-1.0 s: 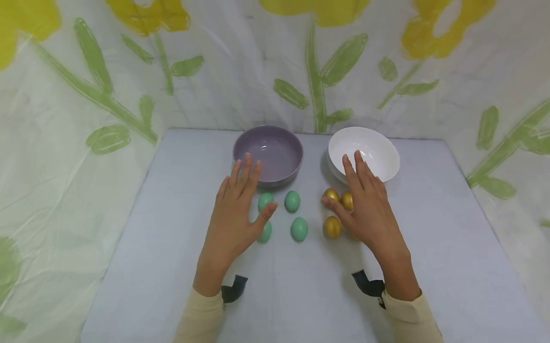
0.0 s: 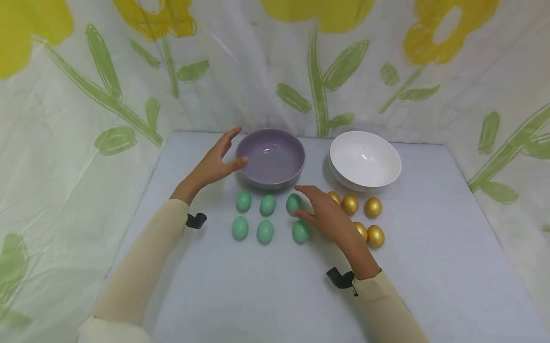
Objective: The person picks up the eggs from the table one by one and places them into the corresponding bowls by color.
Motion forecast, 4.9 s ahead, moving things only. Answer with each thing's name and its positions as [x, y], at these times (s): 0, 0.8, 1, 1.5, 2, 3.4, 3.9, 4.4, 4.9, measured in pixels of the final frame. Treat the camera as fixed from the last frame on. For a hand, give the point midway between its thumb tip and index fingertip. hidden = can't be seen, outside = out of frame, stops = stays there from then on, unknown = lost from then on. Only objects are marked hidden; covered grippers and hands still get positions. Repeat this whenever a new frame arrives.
green egg: [294, 203] [293, 203] [292, 204] [278, 170] [263, 153] [259, 154] [276, 161] stops
left hand: [240, 144] [245, 157] stops
right hand: [291, 200] [288, 205] [288, 204] [277, 174] [260, 154] [255, 150] [282, 177] [293, 230] [296, 232]

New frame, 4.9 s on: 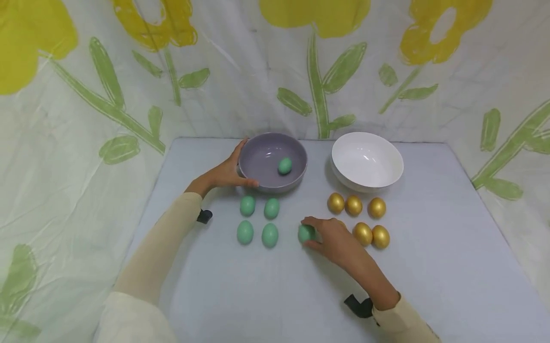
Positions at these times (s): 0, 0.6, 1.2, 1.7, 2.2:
green egg: [306, 233] [299, 176] [287, 161] [285, 162] [281, 161]
right hand: [300, 234] [291, 179] [281, 161] [281, 168] [276, 161]

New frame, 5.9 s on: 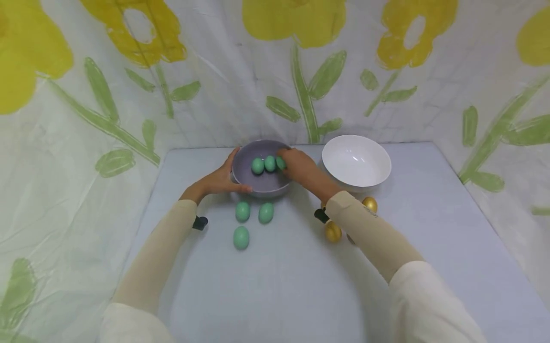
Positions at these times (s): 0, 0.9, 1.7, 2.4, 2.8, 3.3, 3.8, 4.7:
green egg: [242, 238] [242, 238] [242, 238] [242, 238] [241, 238] [242, 238] [243, 212] [257, 169]
right hand: [277, 164] [277, 164] [265, 162] [242, 236] [236, 243] [237, 242] [237, 214] [251, 172]

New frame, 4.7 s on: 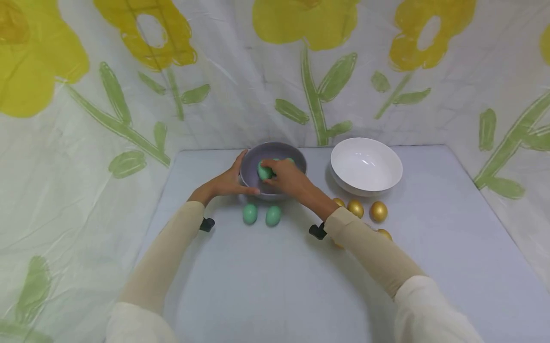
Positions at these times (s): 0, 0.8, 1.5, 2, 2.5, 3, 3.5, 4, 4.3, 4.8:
green egg: [265, 171] [264, 182] [267, 183] stops
green egg: [273, 215] [273, 215] [273, 215] [273, 215] [273, 215] [274, 217] [274, 217] [281, 180] [283, 171] [277, 181]
right hand: [259, 174] [257, 184] [258, 182] [263, 187] [265, 210] [269, 218] [268, 218] [276, 182] [277, 173] [274, 184]

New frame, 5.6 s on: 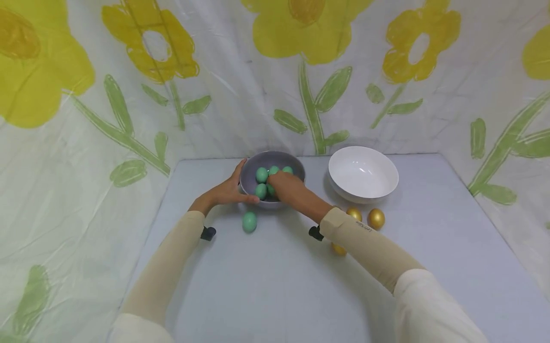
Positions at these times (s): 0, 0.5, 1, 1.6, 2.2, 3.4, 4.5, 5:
green egg: [249, 222] [249, 222] [249, 222] [250, 221] [250, 222] [287, 173] hidden hidden
right hand: [271, 192] [271, 190] [250, 197] [244, 223] [246, 224] [282, 176] [282, 186] [282, 186]

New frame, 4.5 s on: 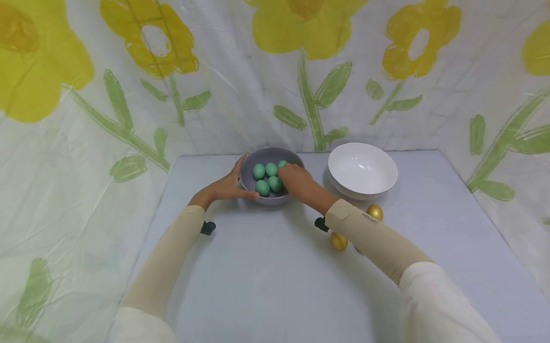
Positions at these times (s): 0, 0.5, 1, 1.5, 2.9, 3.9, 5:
golden egg: [335, 212] [335, 212] [335, 212] [335, 212] [335, 212] [336, 210] [344, 191]
right hand: [281, 182] [282, 183] [279, 177] [336, 159] [380, 171] [380, 171] [376, 172]

